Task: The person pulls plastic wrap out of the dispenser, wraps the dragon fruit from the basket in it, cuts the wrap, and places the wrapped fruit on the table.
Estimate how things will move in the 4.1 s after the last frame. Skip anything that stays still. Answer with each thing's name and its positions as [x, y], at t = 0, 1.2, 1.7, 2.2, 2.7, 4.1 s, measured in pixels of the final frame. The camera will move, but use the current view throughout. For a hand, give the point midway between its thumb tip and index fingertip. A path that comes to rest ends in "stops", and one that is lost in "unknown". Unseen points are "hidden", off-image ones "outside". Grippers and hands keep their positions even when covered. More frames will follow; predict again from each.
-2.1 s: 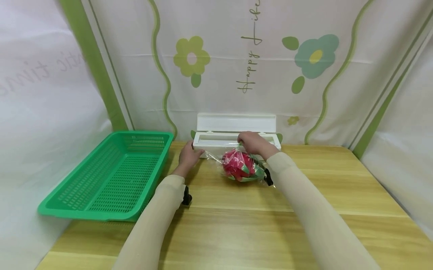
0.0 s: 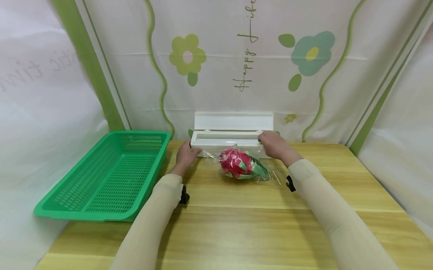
left hand: [197, 145] [197, 145] [197, 145] [197, 145] [195, 140] [227, 155]
right hand: [264, 143] [274, 143] [276, 143] [276, 143] [278, 142] [253, 166]

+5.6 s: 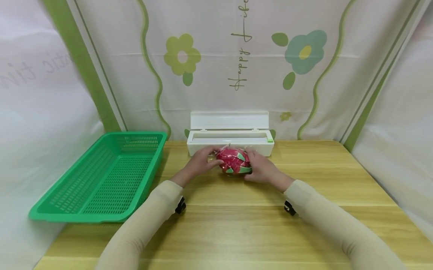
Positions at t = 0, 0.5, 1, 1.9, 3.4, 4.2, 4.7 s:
pink dragon fruit: [235, 160] [235, 164] [235, 167] [237, 168] [236, 169] [237, 165] [237, 164]
clear plastic wrap sheet: [233, 158] [233, 162] [229, 165] [235, 166] [235, 167] [239, 164] [239, 164]
left hand: [222, 157] [220, 155] [214, 153] [221, 154] [218, 162] [219, 157] [219, 152]
right hand: [245, 164] [246, 167] [246, 170] [247, 170] [247, 169] [254, 154] [254, 156]

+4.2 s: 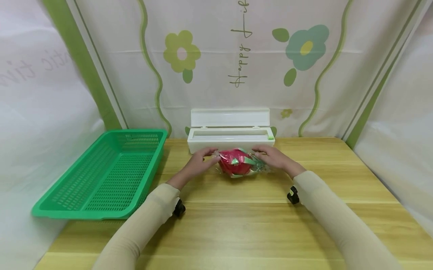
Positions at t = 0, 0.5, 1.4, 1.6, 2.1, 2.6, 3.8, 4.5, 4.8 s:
right hand: [255, 151] [254, 154] [255, 155] [256, 155] [255, 162] [256, 163] [259, 159] stops

